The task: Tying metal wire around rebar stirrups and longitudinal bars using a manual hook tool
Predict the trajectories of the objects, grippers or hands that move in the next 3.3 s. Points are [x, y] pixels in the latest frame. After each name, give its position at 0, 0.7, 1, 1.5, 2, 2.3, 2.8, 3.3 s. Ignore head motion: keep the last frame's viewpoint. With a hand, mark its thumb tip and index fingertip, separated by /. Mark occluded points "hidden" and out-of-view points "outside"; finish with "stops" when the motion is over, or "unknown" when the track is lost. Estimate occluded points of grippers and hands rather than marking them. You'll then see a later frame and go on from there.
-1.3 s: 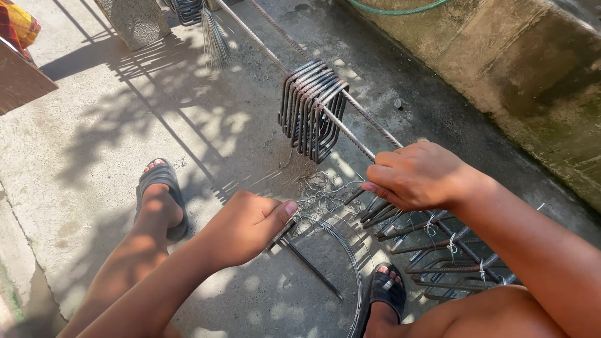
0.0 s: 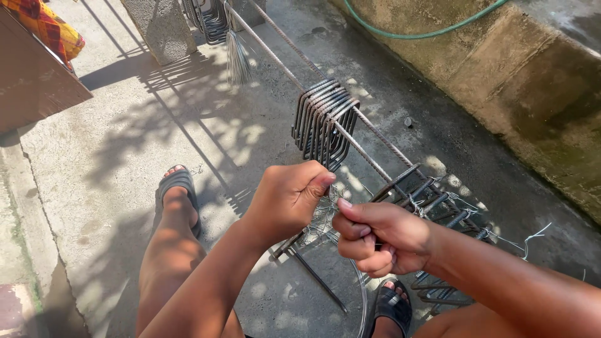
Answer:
thin bent tie wire: [332, 194] [315, 136] [340, 142] [337, 180] [324, 140] [352, 144] [312, 158] [327, 157]
left hand: [328, 180]/[319, 193] [294, 146]/[303, 144] [327, 166]/[337, 162] [332, 179]/[341, 196] [323, 149]/[335, 175] [349, 161]/[347, 189] [311, 172]/[310, 202] [324, 163]/[336, 191]
right hand: [346, 201]/[370, 230] [382, 162]/[372, 154] [341, 168]/[332, 157] [335, 198]/[328, 196] [340, 185]/[341, 180] [359, 180]/[369, 203] [356, 182]/[350, 160] [340, 164]/[350, 151]

